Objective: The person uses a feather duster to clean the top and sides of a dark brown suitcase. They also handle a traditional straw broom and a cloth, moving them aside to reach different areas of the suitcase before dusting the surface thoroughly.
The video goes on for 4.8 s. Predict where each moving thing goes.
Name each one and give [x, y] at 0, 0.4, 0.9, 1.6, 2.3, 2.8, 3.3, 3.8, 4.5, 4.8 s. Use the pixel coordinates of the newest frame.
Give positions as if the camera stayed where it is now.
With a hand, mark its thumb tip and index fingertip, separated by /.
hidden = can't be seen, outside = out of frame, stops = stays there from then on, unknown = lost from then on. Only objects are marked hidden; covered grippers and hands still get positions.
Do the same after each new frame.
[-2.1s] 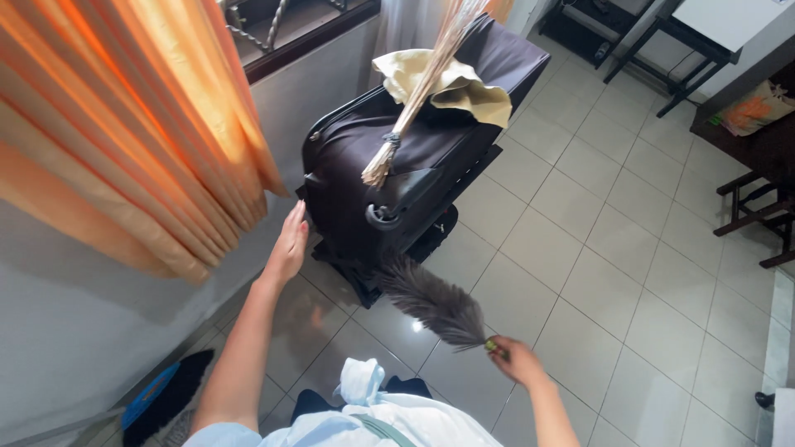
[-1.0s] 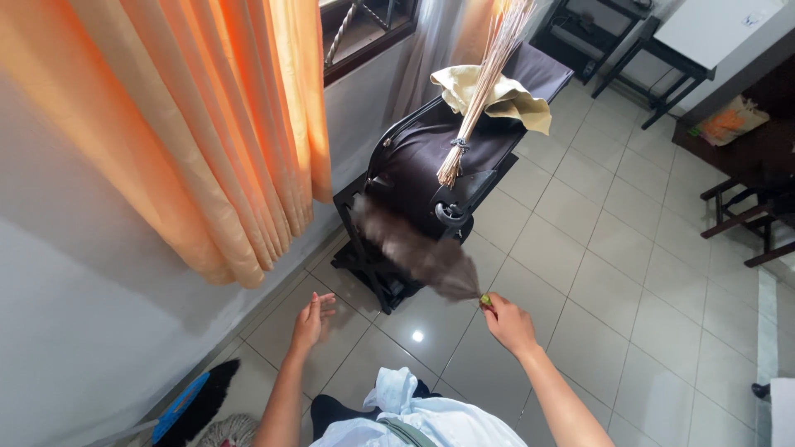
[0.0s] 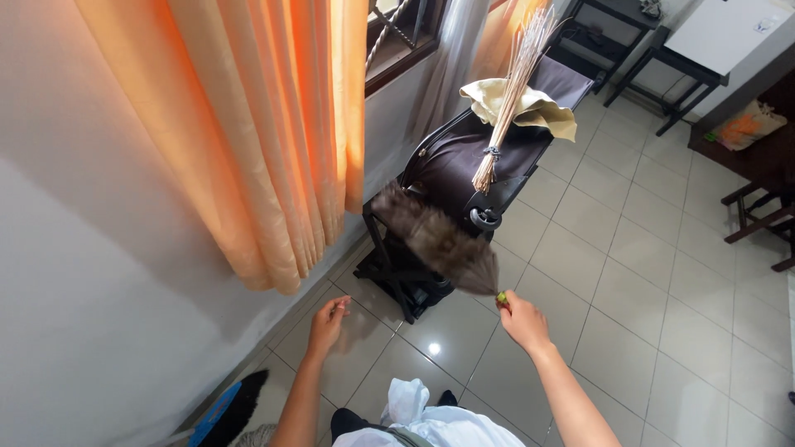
brown feather duster: [441, 243] [445, 244] [445, 251] [498, 308] [557, 223] [584, 200] [603, 144] [603, 120] [585, 81] [565, 81]
left hand: [342, 305]/[349, 297] [341, 303]/[349, 295] [353, 307]/[360, 300] [403, 292]/[406, 283] [595, 226]/[607, 214] [622, 196]/[633, 187] [649, 122]/[660, 113] [656, 76]/[664, 70] [611, 69]/[599, 62] [601, 56]/[581, 58]
right hand: [503, 309]/[504, 302] [502, 314]/[504, 305] [512, 317]/[512, 310] [561, 341]/[558, 334] [561, 291]/[555, 293] [589, 255]/[583, 258] [605, 188]/[599, 191] [623, 159]/[618, 169] [623, 123]/[622, 133] [602, 116]/[601, 125]

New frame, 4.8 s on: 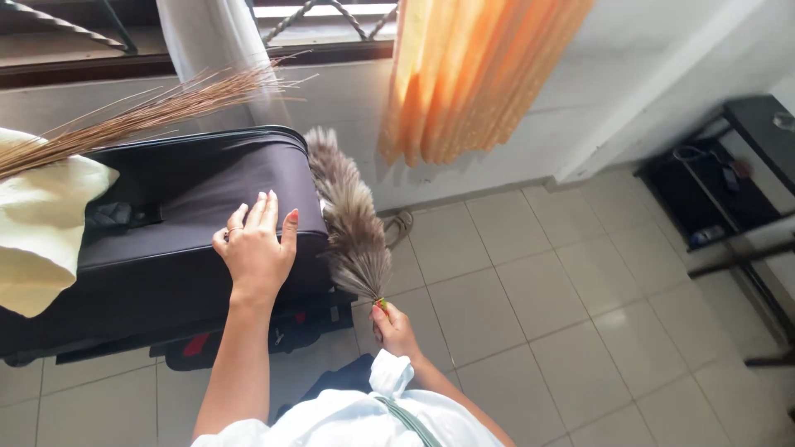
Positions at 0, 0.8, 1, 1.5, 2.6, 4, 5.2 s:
brown feather duster: [350, 217] [355, 233] [366, 237] [380, 252] [366, 234] [333, 202] [352, 240]
left hand: [298, 214]/[276, 196] [318, 205]/[288, 180] [315, 207]/[286, 184] [315, 202]/[278, 181] [297, 188]/[259, 181] [317, 198]/[278, 166] [312, 196]/[287, 172]
right hand: [377, 307]/[371, 319] [388, 278]/[394, 289] [399, 272]/[402, 285] [416, 287]/[421, 299] [424, 299]/[424, 307] [389, 295]/[390, 296] [370, 342]/[374, 353]

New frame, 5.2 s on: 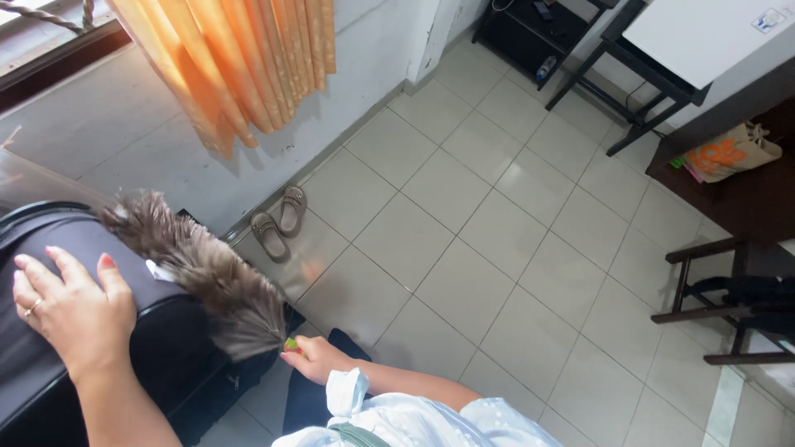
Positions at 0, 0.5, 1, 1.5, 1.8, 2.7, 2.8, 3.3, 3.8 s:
brown feather duster: [205, 273] [209, 282] [186, 262] [129, 282] [178, 310] outside outside outside outside
left hand: [107, 262]/[50, 253] [114, 247]/[60, 238] [126, 254]/[79, 241] [114, 293]/[92, 280] [39, 407]/[16, 383] outside outside outside outside
right hand: [286, 357]/[299, 361] [274, 381]/[280, 387] [253, 377]/[262, 383] [238, 383]/[251, 385] [283, 346]/[284, 333] [100, 352]/[95, 336] [84, 370]/[72, 350] outside outside

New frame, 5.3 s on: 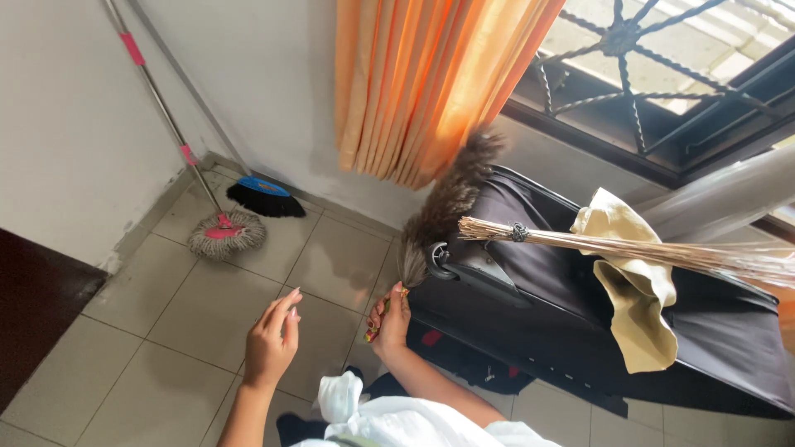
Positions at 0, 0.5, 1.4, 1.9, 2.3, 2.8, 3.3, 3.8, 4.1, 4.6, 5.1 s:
brown feather duster: [445, 209] [441, 198] [405, 241] [414, 231] [402, 240] [428, 213] [514, 127] [535, 126] [529, 133] [531, 135] [536, 148]
left hand: [294, 314]/[297, 292] [343, 225]/[357, 216] [318, 183]/[335, 175] [311, 179]/[327, 171] [310, 179]/[325, 173] [349, 193]/[364, 187] [437, 179]/[439, 176] [461, 181]/[461, 180] [461, 176]/[461, 176] [465, 177]/[464, 177] [506, 154]/[521, 153]
right hand: [402, 286]/[389, 300] [399, 274]/[392, 288] [377, 301]/[382, 318] [373, 291]/[372, 310] [367, 296]/[368, 316] [377, 285]/[377, 301] [432, 193]/[420, 205] [446, 163]/[432, 173] [450, 164]/[434, 173] [454, 161]/[437, 171] [456, 173]/[444, 179]

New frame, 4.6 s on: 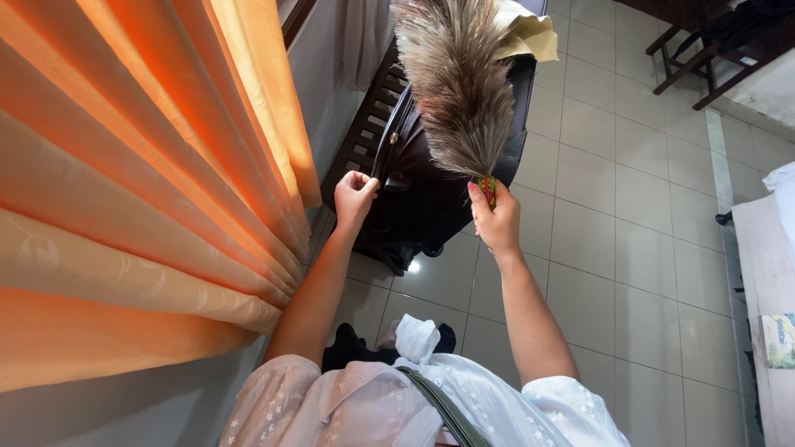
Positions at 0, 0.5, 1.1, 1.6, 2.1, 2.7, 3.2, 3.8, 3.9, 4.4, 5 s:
brown feather duster: [460, 87] [469, 85] [471, 87] [449, 200] [433, 229] [567, 246] [572, 74] outside outside outside [467, 223]
dark brown suitcase: [447, 143] [447, 143] [447, 143] [447, 143] [447, 143] [447, 143] [447, 143] [511, 87] [510, 85] [488, 87] [457, 86]
straw stick broom: [528, 68] [528, 68] [528, 68] [528, 68] [528, 68] [528, 68] [472, 60] [481, 51] [486, 46] [473, 36] [469, 4]
pale yellow cloth: [525, 35] [525, 35] [525, 35] [525, 35] [525, 35] [525, 35] [503, 33] [516, 51] [521, 45] [499, 43] [474, 41]
left hand: [376, 182]/[371, 185] [401, 127]/[386, 110] [402, 132]/[398, 109] [405, 117]/[408, 96] [408, 117]/[411, 99] [500, 66]/[459, 20] [478, 69]/[423, 43] [481, 74]/[448, 40] [488, 68]/[453, 32] [457, 64]/[437, 25] [430, 68]/[418, 9]
right hand: [470, 182]/[475, 204] [476, 182]/[475, 196] [477, 179]/[474, 194] [500, 269]/[508, 265] [506, 275]/[510, 261] [557, 297]/[555, 313] [544, 155]/[542, 165] [505, 104]/[517, 98] [505, 110]/[512, 99] [489, 113]/[494, 99] [511, 252]/[512, 255]

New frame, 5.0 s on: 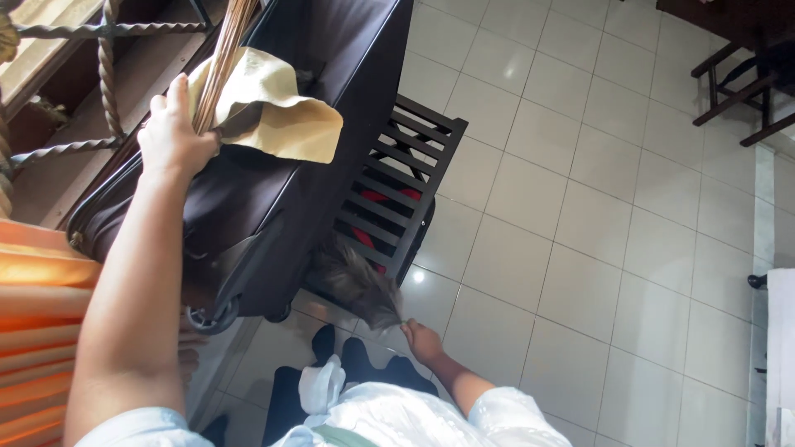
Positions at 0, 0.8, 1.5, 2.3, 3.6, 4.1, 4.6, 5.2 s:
brown feather duster: [360, 283] [483, 185] [393, 194] [419, 185] [467, 216] [442, 224] [454, 210] [453, 171]
dark brown suitcase: [255, 161] [259, 170] [265, 173] [285, 167] [375, 194] [356, 192] [347, 193] [341, 187]
straw stick broom: [217, 75] [221, 70] [219, 68] [229, 124] [259, 148] [353, 151] [326, 177] [326, 177]
pale yellow cloth: [267, 109] [267, 107] [267, 106] [298, 114] [307, 162] [371, 188] [356, 196] [356, 196]
left hand: [213, 141]/[179, 73] [213, 148]/[181, 75] [209, 145]/[178, 71] [237, 141]/[211, 70] [275, 187]/[262, 164] [334, 199]/[312, 171] [252, 182]/[224, 167] [218, 209]/[211, 218]
right hand: [403, 324]/[410, 324] [478, 243]/[482, 247] [412, 249]/[418, 254] [408, 240]/[405, 253] [412, 266]/[427, 268] [412, 247]/[416, 252] [426, 242]/[423, 254] [395, 242]/[414, 239]

